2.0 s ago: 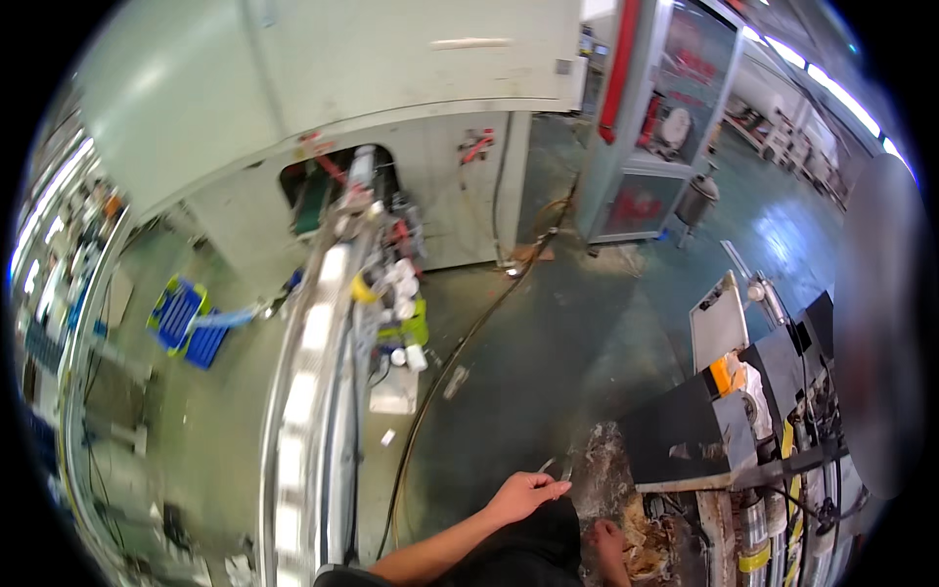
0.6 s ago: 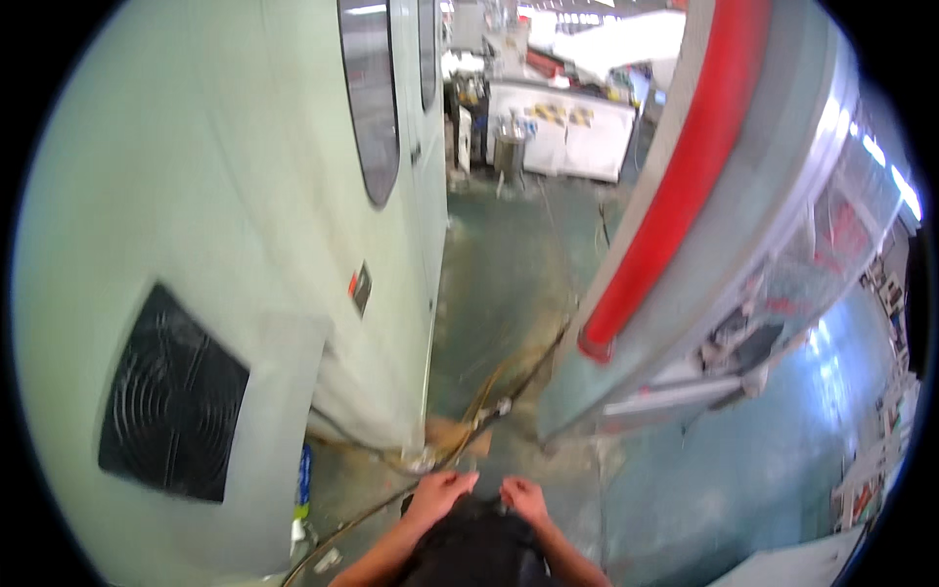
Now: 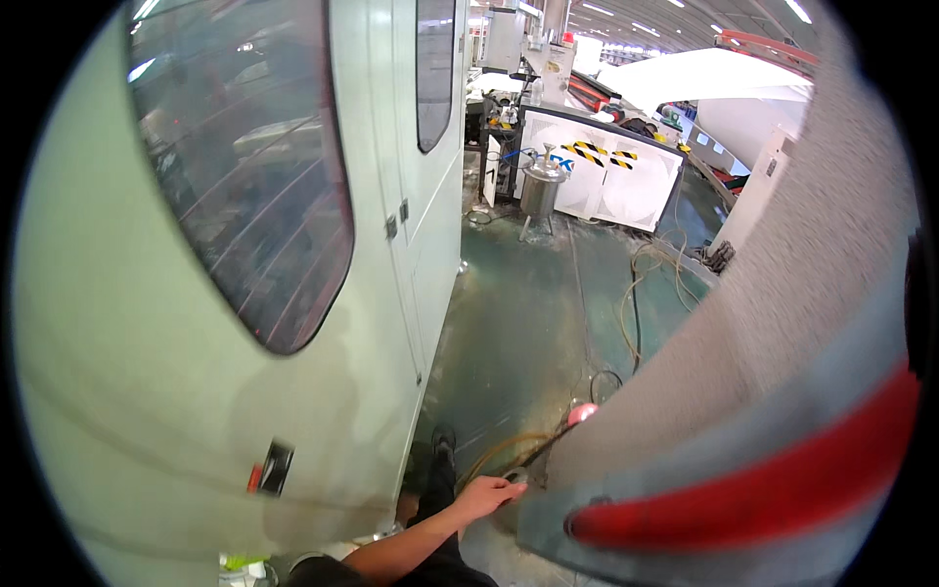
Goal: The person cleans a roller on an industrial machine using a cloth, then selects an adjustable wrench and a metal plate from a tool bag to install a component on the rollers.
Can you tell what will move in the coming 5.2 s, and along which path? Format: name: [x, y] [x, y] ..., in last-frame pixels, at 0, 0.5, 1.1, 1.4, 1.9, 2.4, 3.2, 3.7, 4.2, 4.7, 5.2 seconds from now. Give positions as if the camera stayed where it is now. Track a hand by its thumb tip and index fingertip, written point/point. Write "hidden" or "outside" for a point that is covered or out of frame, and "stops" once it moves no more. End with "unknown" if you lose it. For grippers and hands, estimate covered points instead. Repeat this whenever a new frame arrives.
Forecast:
flat metal ring blade: [514, 480] [499, 296] [493, 253] [510, 211] [503, 155] [475, 138] [450, 113] [449, 96] [453, 93] [463, 97] [461, 112]
left hand: [523, 487]/[511, 502] [504, 303]/[498, 318] [493, 254]/[489, 267] [512, 211]/[508, 224] [514, 157]/[509, 167] [479, 139]/[480, 148] [455, 116]/[451, 121] [449, 100]/[449, 102] [452, 95]/[451, 98] [462, 99]/[460, 102] [465, 117]/[461, 118]
right hand: [523, 580]/[522, 580] [535, 478]/[531, 483] [577, 371]/[573, 377] [608, 299]/[605, 303] [559, 247]/[560, 255] [541, 207]/[541, 210] [476, 163]/[478, 167] [463, 106]/[466, 107] [465, 105]/[472, 106] [476, 100]/[471, 101] [475, 98]/[471, 102]

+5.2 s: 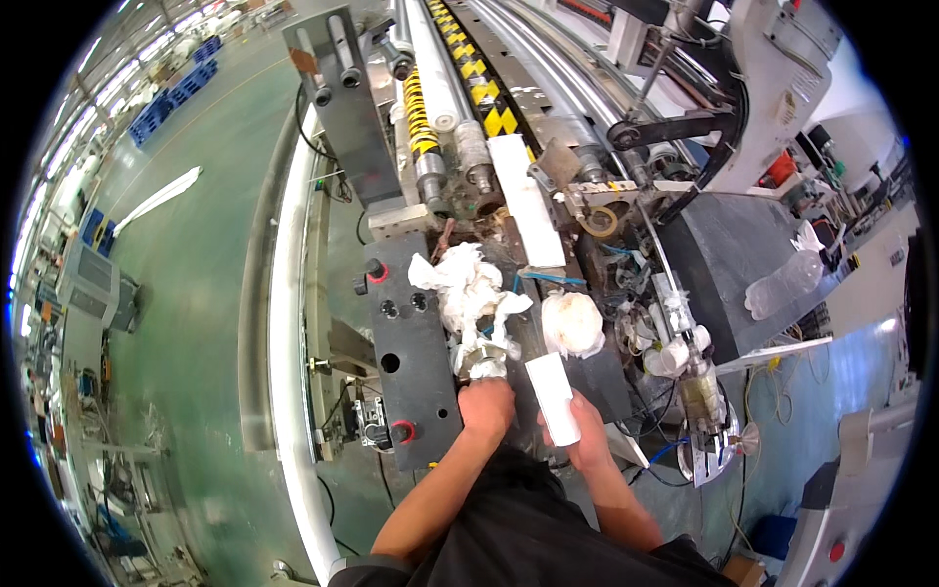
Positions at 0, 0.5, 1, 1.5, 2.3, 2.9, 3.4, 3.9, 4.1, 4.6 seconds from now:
small white paper roll: [553, 399] [549, 400] [522, 408] [540, 431] [517, 466] [510, 446] [496, 431] [523, 415] [508, 429] [501, 429]
torn white tissue sheet: hidden hidden hidden [455, 440] [473, 481] [417, 481] [422, 522] [383, 538] [432, 462] [456, 457]
left hand: [513, 394]/[496, 394] [528, 399]/[521, 391] [500, 405]/[501, 405] [402, 434]/[406, 433] [474, 487]/[468, 474] [355, 491]/[370, 462] [389, 541]/[416, 524] [363, 537]/[379, 535] [425, 450]/[432, 428] [460, 464]/[462, 444]
right hand: [578, 395]/[548, 393] [559, 407]/[551, 385] [533, 419]/[526, 393] [537, 421]/[520, 402] [506, 489]/[486, 449] [499, 449]/[489, 427] [496, 429]/[481, 406] [520, 415]/[497, 403] [490, 437]/[497, 414] [493, 451]/[494, 422]

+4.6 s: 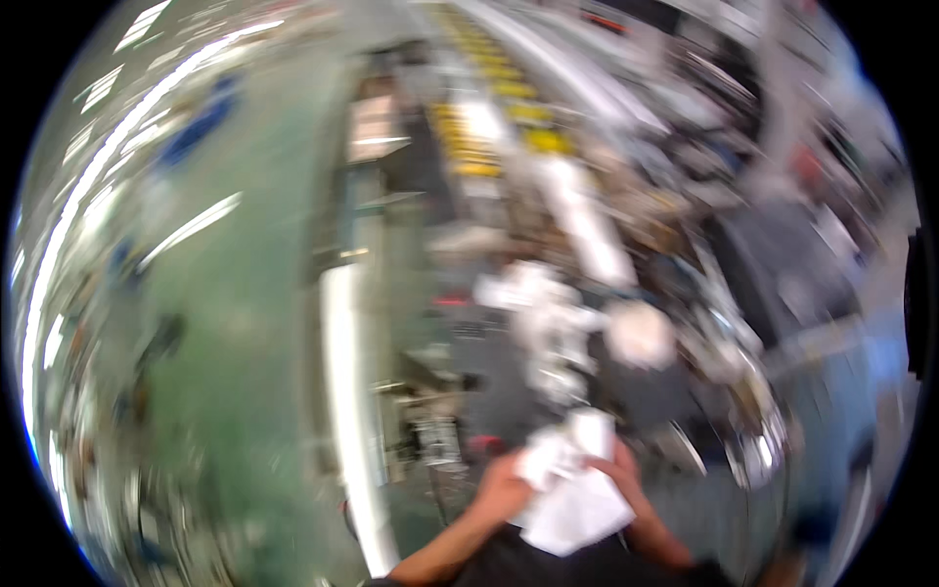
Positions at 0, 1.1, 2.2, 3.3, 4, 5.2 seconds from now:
flat metal ring blade: hidden hidden [573, 388] [622, 394] [601, 412] [574, 410]
small white paper roll: [591, 442] hidden [613, 392] stops
torn white tissue sheet: [549, 470] hidden [508, 476] [554, 406] [553, 430] [535, 419]
left hand: [553, 476]/[555, 457] [599, 473]/[608, 458] [483, 447]/[493, 444] [535, 385]/[531, 374] [546, 443]/[549, 425] [530, 405]/[530, 389]
right hand: [584, 462]/[582, 436] [561, 387]/[572, 361] [565, 412]/[572, 393] [654, 392]/[656, 369] [635, 401]/[634, 381] [605, 430]/[609, 407]

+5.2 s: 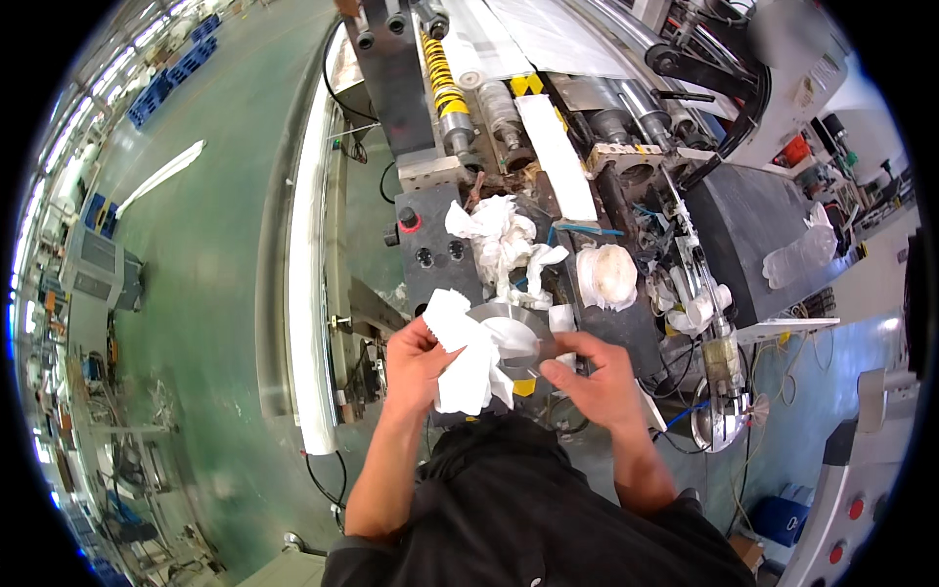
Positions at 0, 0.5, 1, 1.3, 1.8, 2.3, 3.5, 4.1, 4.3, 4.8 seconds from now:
flat metal ring blade: [506, 340] [516, 356] [534, 379] [510, 343] [509, 341] [505, 346] [496, 389] [488, 350] [501, 352] [506, 380]
torn white tissue sheet: [468, 352] [472, 362] [505, 386] [465, 350] [472, 357] [448, 364] [456, 388] [438, 342] [454, 354] [478, 369]
left hand: [463, 337]/[463, 320] [472, 347]/[472, 332] [505, 374]/[505, 360] [464, 339]/[460, 315] [467, 348]/[458, 323] [443, 349]/[440, 323] [452, 380]/[458, 363] [439, 331]/[436, 308] [453, 341]/[445, 321] [466, 369]/[469, 352]
right hand: [545, 366]/[551, 341] [553, 369]/[553, 359] [542, 385]/[546, 377] [548, 366]/[554, 332] [542, 360]/[565, 376] [545, 364]/[556, 367] [531, 404]/[560, 409] [533, 381]/[533, 348] [530, 370]/[536, 370] [528, 395]/[545, 394]

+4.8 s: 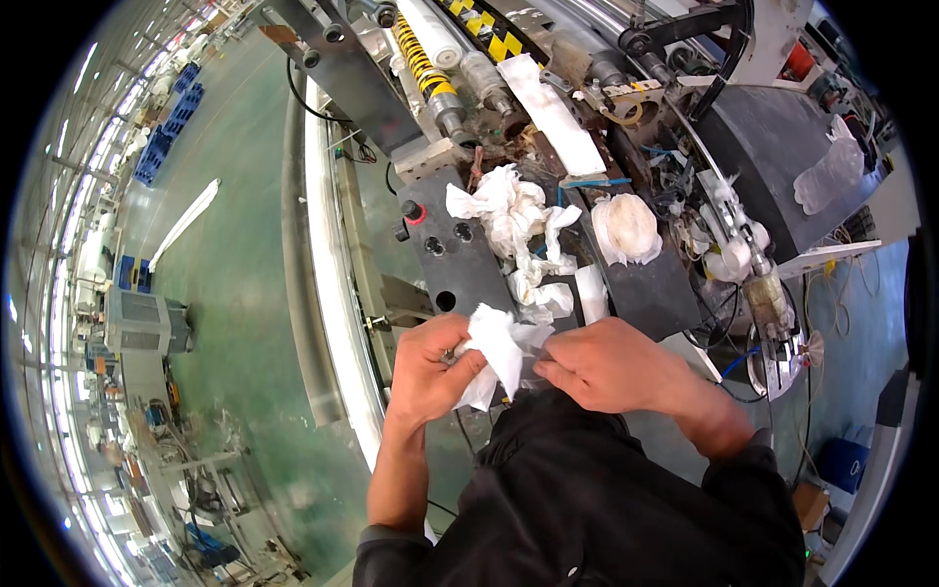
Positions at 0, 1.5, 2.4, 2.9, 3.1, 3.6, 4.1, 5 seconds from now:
flat metal ring blade: [525, 360] [514, 310] [521, 310] [523, 331] [521, 325] [539, 314] [555, 305] [562, 275]
torn white tissue sheet: [496, 352] [473, 321] [480, 323] [465, 340] [466, 341] [553, 351] [509, 319] [516, 260]
left hand: [484, 354]/[484, 337] [465, 305]/[456, 282] [475, 312]/[461, 290] [463, 328]/[457, 299] [464, 330]/[453, 301] [540, 352]/[540, 332] [506, 305]/[506, 297] [517, 260]/[518, 253]
right hand: [547, 373]/[568, 369] [557, 317]/[563, 316] [563, 312]/[570, 308] [573, 333]/[581, 328] [574, 330]/[578, 325] [578, 357]/[581, 348] [590, 313]/[588, 309] [591, 297]/[595, 299]

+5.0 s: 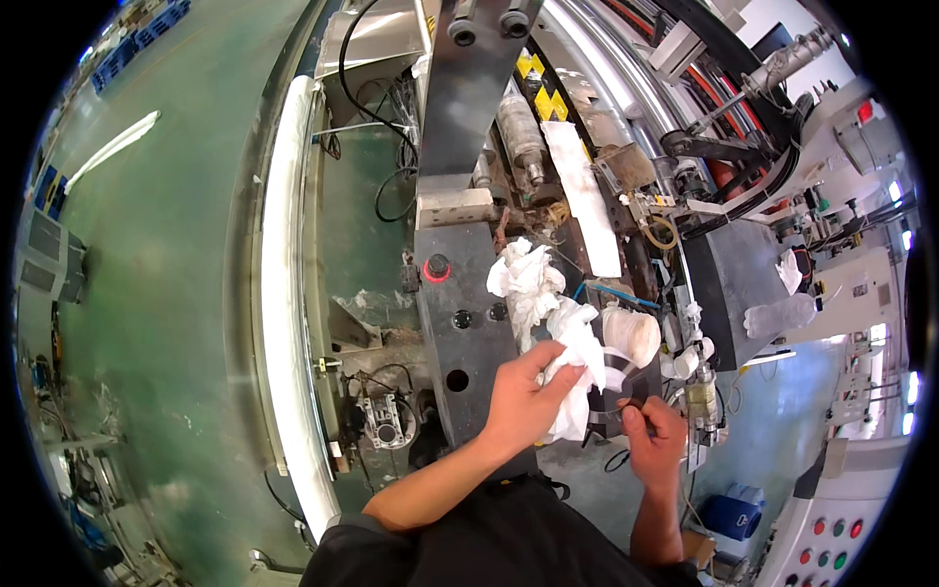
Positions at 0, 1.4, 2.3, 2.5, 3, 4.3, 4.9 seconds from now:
flat metal ring blade: [610, 389] [603, 397] [589, 383] [595, 389] hidden [651, 354] [636, 413]
torn white tissue sheet: [574, 367] [551, 387] [540, 371] [545, 385] [587, 407] [527, 323] [579, 389]
left hand: [578, 369]/[573, 358] [553, 376]/[561, 366] [542, 370]/[548, 339] [546, 380]/[554, 357] [578, 416]/[584, 403] [513, 312]/[509, 288] [593, 361]/[589, 347]
right hand: [627, 410]/[625, 409] [637, 416]/[638, 411] [619, 405]/[615, 403] [625, 407]/[622, 407] [601, 423]/[602, 418] [664, 376]/[672, 366] [665, 402]/[671, 410]

